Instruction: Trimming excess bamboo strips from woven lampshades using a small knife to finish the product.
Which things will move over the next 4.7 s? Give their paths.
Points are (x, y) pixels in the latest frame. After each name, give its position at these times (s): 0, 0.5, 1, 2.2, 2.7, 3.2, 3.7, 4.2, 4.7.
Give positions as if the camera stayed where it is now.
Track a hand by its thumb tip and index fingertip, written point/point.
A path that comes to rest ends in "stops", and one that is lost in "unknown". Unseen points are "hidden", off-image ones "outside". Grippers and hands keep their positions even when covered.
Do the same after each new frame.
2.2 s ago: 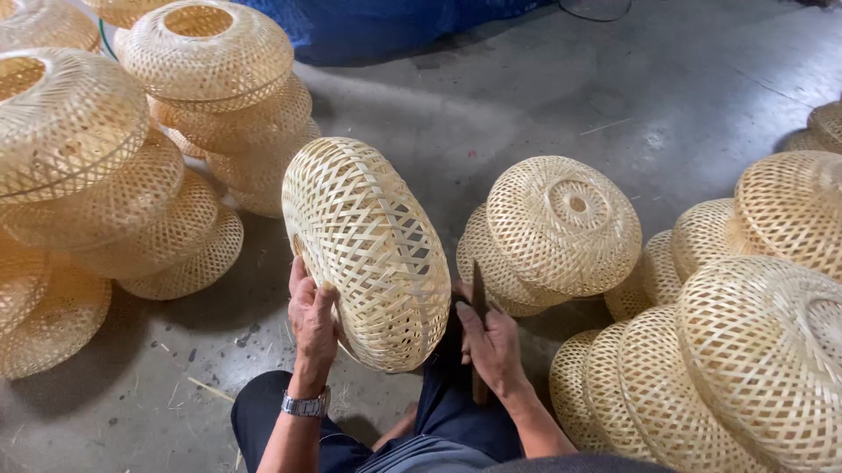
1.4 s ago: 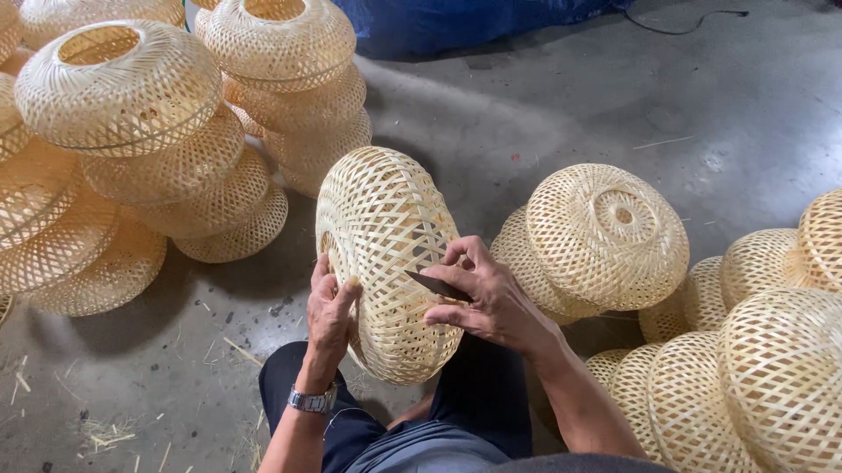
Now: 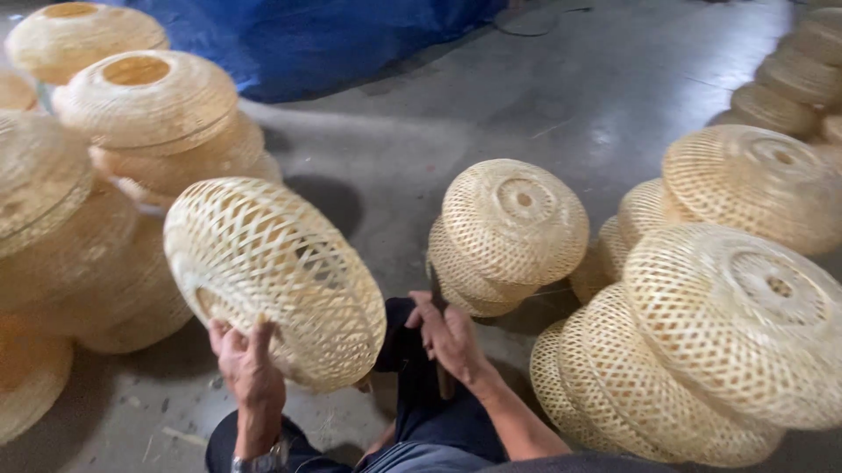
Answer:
woven bamboo lampshade: (275, 282) (295, 290) (317, 308) (305, 315) (287, 309) (278, 304) (270, 294) (264, 271) (291, 291)
small wooden-handled knife: (441, 328) (416, 294) (399, 303) (383, 326) (391, 332) (387, 296) (389, 316) (399, 314) (415, 302)
left hand: (261, 318)/(272, 327) (274, 324)/(281, 311) (267, 342)/(292, 316) (276, 365)/(288, 334) (263, 336)/(273, 328) (278, 343)/(267, 333) (274, 340)/(251, 327) (272, 339)/(252, 315) (270, 321)/(276, 317)
right hand: (423, 305)/(409, 318) (378, 305)/(380, 275) (361, 343)/(356, 285) (359, 348)/(353, 281) (365, 352)/(365, 302) (351, 319)/(355, 272) (362, 330)/(365, 282) (371, 333)/(375, 296) (375, 317)/(382, 280)

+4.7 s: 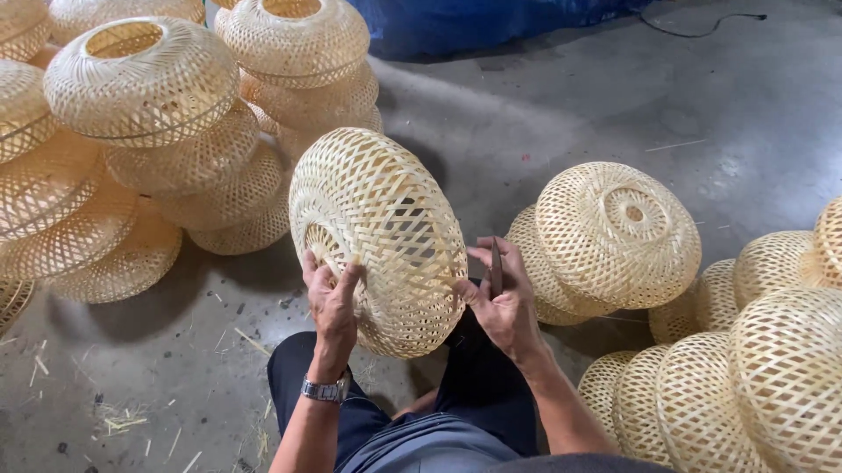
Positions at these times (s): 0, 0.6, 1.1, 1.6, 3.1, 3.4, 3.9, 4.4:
woven bamboo lampshade: (379, 242) (383, 243) (381, 238) (387, 258) (378, 261) (371, 257) (385, 278) (392, 332)
small wooden-handled knife: (497, 282) (469, 289) (492, 302) (484, 284) (520, 274) (507, 287) (518, 285) (475, 216)
left hand: (353, 265)/(357, 263) (356, 273)/(355, 268) (334, 278)/(349, 257) (349, 275)/(357, 281) (362, 275)/(346, 278) (358, 274)/(344, 282) (310, 258)/(345, 254) (357, 264)/(369, 262)
right hand: (454, 287)/(468, 253) (434, 316)/(440, 265) (457, 301)/(472, 250) (450, 287)/(447, 257) (489, 263)/(478, 223) (456, 285)/(469, 233) (487, 260)/(482, 248) (438, 234)/(423, 220)

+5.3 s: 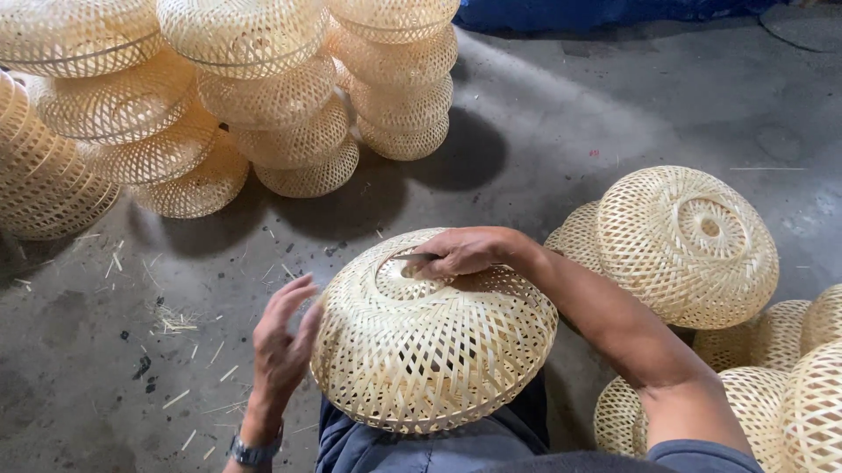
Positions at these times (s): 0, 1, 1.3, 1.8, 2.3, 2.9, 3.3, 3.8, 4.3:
woven bamboo lampshade: (433, 331) (441, 248) (438, 260) (409, 290) (408, 300) (417, 295) (430, 291) (465, 246) (464, 240)
small wooden-handled knife: (441, 259) (534, 226) (537, 236) (500, 253) hidden hidden hidden (548, 279) (547, 279)
left hand: (319, 308)/(315, 293) (391, 285)/(405, 268) (404, 285)/(432, 256) (419, 293)/(444, 291) (427, 301)/(449, 292) (437, 312)/(456, 292) (437, 324)/(454, 299) (360, 246)/(409, 240) (388, 246)/(408, 233)
right hand: (415, 276)/(405, 267) (501, 200)/(477, 193) (507, 212)/(477, 205) (478, 233)/(458, 242) (473, 255)/(449, 244) (483, 262)/(459, 246) (508, 276)/(501, 255) (531, 234)/(524, 235) (526, 229)/(526, 234)

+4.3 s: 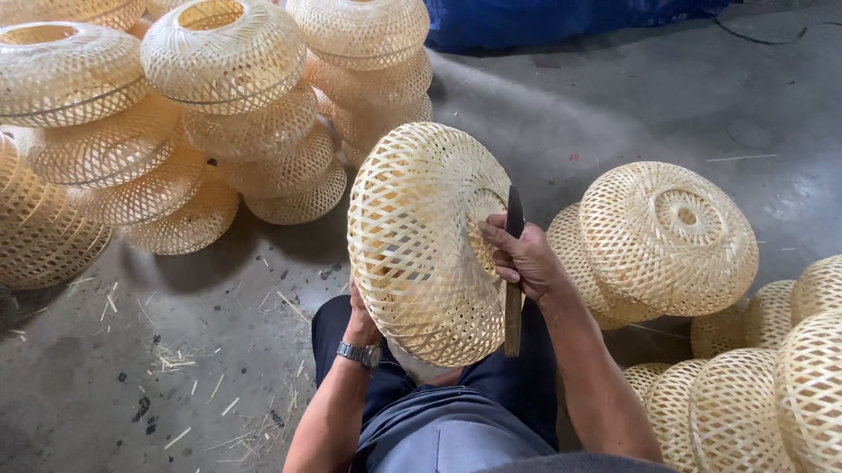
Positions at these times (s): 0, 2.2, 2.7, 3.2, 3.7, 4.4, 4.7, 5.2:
woven bamboo lampshade: (434, 244) (421, 324) (421, 324) (420, 330) (454, 315) (443, 264) (423, 287) (408, 293)
small wooden-handled knife: (513, 269) (495, 283) (495, 285) (498, 291) (528, 306) (505, 297) (496, 311) (499, 279)
right hand: (487, 226)/(489, 230) (472, 266)/(451, 277) (472, 264)/(455, 283) (476, 273)/(458, 286) (507, 274)/(486, 277) (455, 284)/(473, 255) (454, 302)/(467, 266) (443, 286)/(443, 246)

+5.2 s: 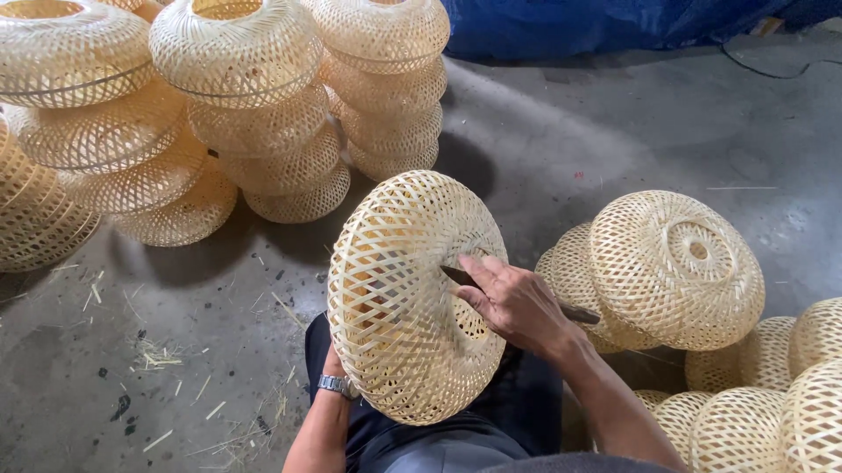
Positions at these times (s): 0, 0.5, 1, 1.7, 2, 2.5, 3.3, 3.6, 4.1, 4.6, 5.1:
woven bamboo lampshade: (417, 297) (417, 303) (420, 300) (417, 314) (410, 292) (409, 278) (402, 261) (401, 264) (407, 278) (411, 288) (398, 298)
small wooden-handled knife: (520, 293) (519, 291) (504, 305) (540, 291) (547, 278) (547, 276) (492, 323) (489, 307) (495, 288) (528, 290) (617, 226)
left hand: (345, 313)/(368, 303) (347, 316)/(366, 305) (340, 312)/(367, 299) (335, 313)/(353, 305) (324, 295)/(346, 279) (332, 277)/(358, 271) (321, 276)/(350, 266) (319, 279)/(346, 272) (323, 285)/(350, 272) (320, 309)/(352, 285) (322, 311)/(348, 303)
right hand: (461, 294)/(463, 254) (438, 296)/(415, 259) (447, 292)/(434, 254) (461, 301)/(434, 271) (473, 271)/(436, 249) (473, 269)/(452, 233) (462, 274)/(450, 236) (459, 276)/(448, 234) (457, 293)/(450, 234) (450, 301)/(429, 265) (585, 173)/(603, 150)

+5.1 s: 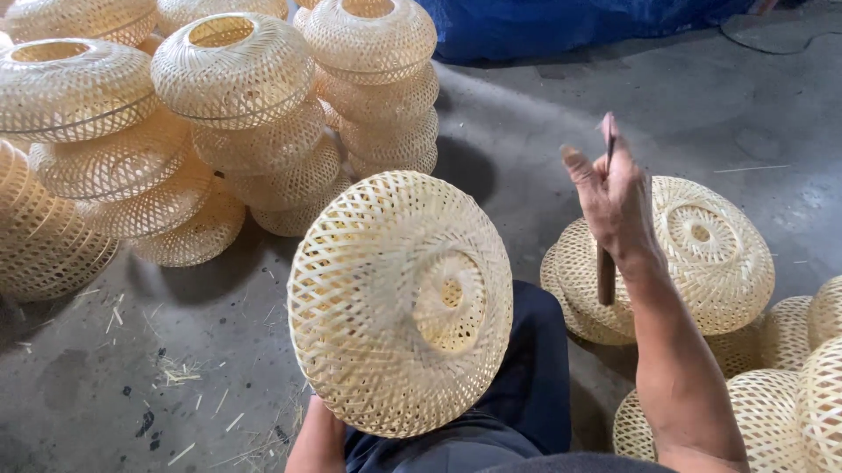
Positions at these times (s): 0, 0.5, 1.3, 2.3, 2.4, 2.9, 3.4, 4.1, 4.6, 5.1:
woven bamboo lampshade: (400, 304) (372, 305) (378, 308) (392, 320) (393, 319) (399, 320) (399, 296) (366, 266) (358, 267) (352, 282)
small wooden-handled knife: (606, 217) (536, 305) (526, 324) (507, 264) (504, 259) (502, 254) (560, 261) (495, 342) (490, 320) (479, 316)
left hand: (325, 321)/(351, 312) (315, 337)/(342, 324) (309, 423)/(335, 400) (305, 420)/(333, 395) (306, 421)/(335, 395) (327, 345)/(350, 325) (326, 318)/(348, 300) (300, 305)/(322, 285) (262, 317)/(282, 296) (236, 350)/(238, 345)
right hand: (570, 167)/(586, 142) (496, 265)/(488, 279) (492, 285)/(485, 264) (442, 276)/(428, 228) (437, 273)/(418, 227) (442, 262)/(407, 249) (499, 242)/(484, 220) (489, 277)/(463, 297) (463, 274)/(460, 269) (441, 292)/(444, 256)

